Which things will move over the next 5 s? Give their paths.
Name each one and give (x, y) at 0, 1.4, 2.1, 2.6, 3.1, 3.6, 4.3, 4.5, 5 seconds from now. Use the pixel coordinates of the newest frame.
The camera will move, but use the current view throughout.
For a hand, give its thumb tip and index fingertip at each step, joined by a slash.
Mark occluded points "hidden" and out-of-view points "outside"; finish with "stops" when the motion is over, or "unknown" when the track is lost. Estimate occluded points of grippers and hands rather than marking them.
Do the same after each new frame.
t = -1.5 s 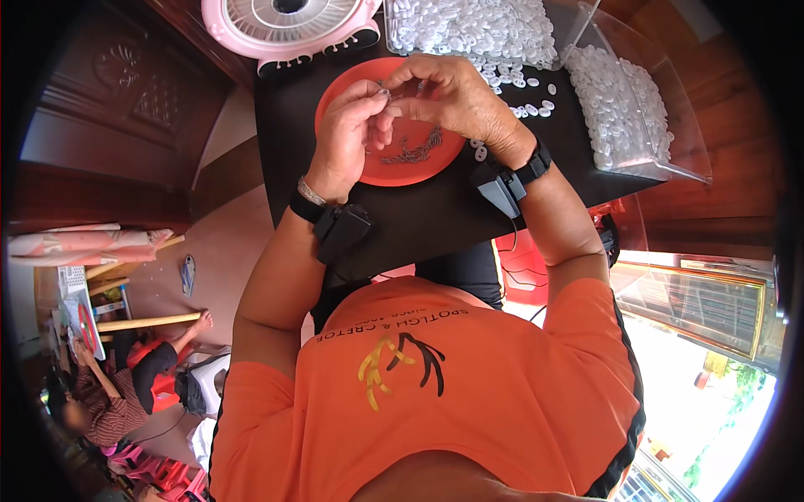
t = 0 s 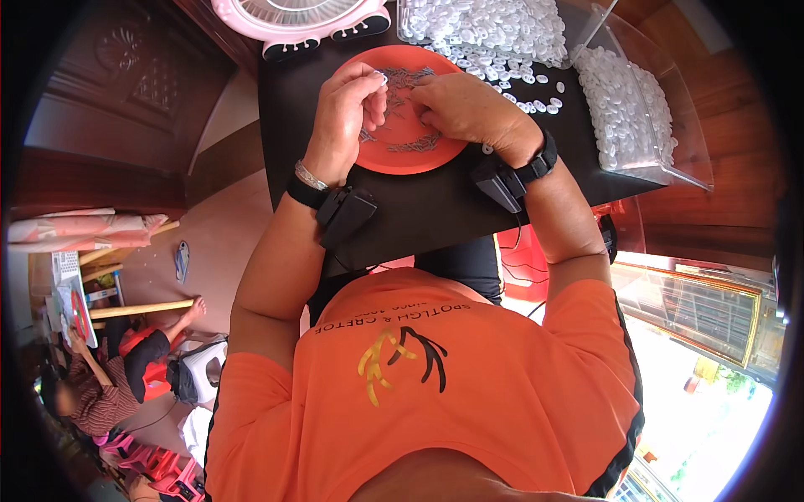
small white plastic insert: (382, 78) (397, 83) (410, 99) (413, 101) (414, 107) (417, 105) (379, 84) (372, 84) (370, 79)
left hand: (377, 76)/(382, 89) (393, 83)/(396, 98) (403, 97)/(408, 110) (406, 99)/(406, 115) (410, 102)/(409, 117) (415, 103)/(416, 116) (374, 84)/(379, 96) (367, 82)/(373, 90) (362, 79)/(369, 84)
right hand: (428, 115)/(425, 108) (419, 87)/(404, 76) (419, 100)/(409, 86) (423, 98)/(415, 85) (421, 104)/(412, 91) (423, 99)/(413, 86) (479, 77)/(475, 66) stops

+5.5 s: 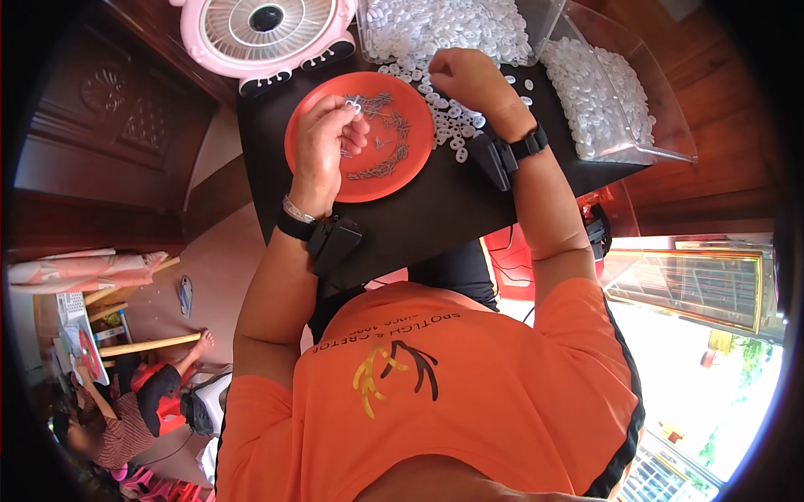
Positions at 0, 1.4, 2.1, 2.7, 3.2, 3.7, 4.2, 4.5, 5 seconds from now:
small white plastic insert: (354, 107) (380, 113) (368, 110) (363, 111) (365, 110) hidden hidden hidden hidden
white oval plastic shell: hidden (373, 97) (369, 93) (365, 102) (367, 107) (371, 111) (356, 105) hidden hidden
left hand: (346, 106)/(355, 115) (372, 112)/(383, 123) (362, 110)/(371, 122) (358, 110)/(372, 119) (358, 108)/(372, 115) (351, 109)/(369, 124) (347, 109)/(368, 121) (353, 107)/(376, 119) (352, 98)/(372, 110)
right hand: (435, 76)/(436, 74) (382, 95)/(380, 92) (381, 91)/(374, 87) (374, 120)/(371, 102) (370, 129)/(366, 104) (370, 125)/(364, 106) (367, 125)/(367, 114) (395, 107)/(386, 84) (548, 42)/(547, 27)

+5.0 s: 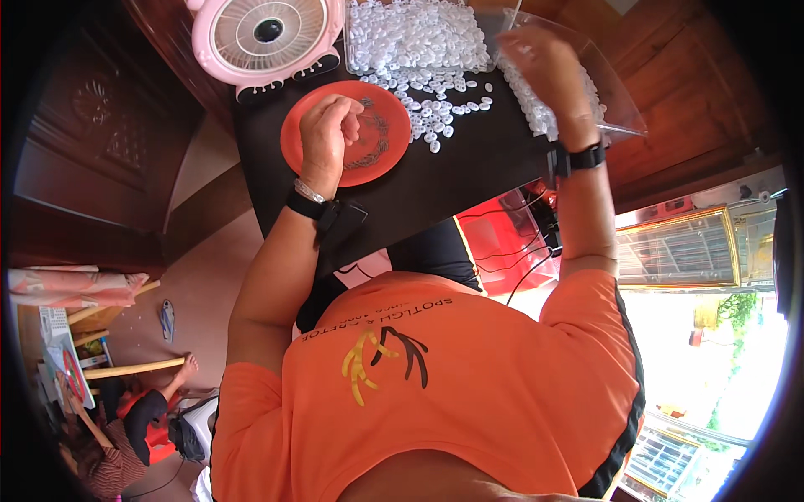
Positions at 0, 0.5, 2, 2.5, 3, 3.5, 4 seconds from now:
right hand: (506, 47)/(505, 36) (449, 92)/(445, 90) (365, 102)/(361, 99) (375, 131)/(373, 127) (374, 100)/(368, 95) (363, 84)/(364, 94) (361, 89)/(363, 100)

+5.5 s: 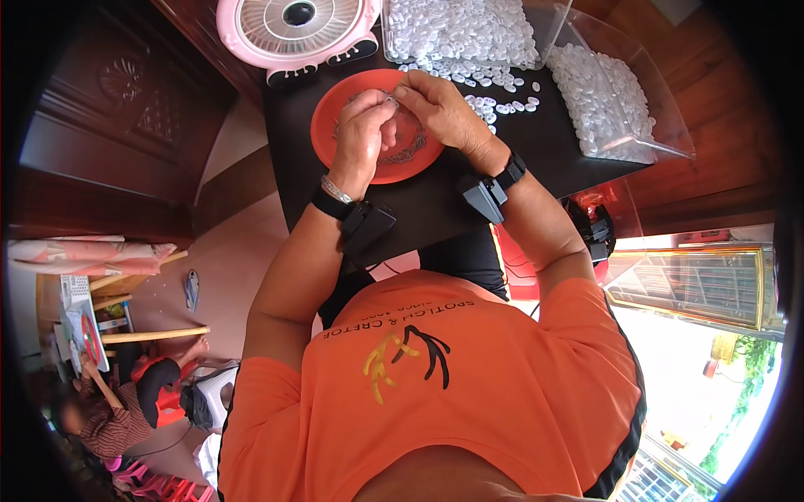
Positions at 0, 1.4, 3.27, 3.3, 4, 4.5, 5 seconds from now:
small white plastic insert: (391, 99) (369, 96) (356, 94) (355, 94) (363, 100) (375, 105) (379, 107)
white oval plastic shell: hidden hidden (372, 102) (372, 100) (380, 86) stops
small metal pin: (392, 94) (371, 91) (356, 88) (354, 88) (364, 93) (377, 99) (380, 101)
left hand: (390, 101)/(396, 114) (364, 96)/(371, 102) (349, 95)/(361, 99) (346, 94)/(358, 98) (356, 101)/(365, 107) (370, 105)/(374, 118) (374, 106)/(378, 119)
right hand: (398, 92)/(400, 101) (465, 93)/(468, 94) (381, 99)/(375, 92) (379, 99)/(373, 93) (386, 86)/(386, 99) stops

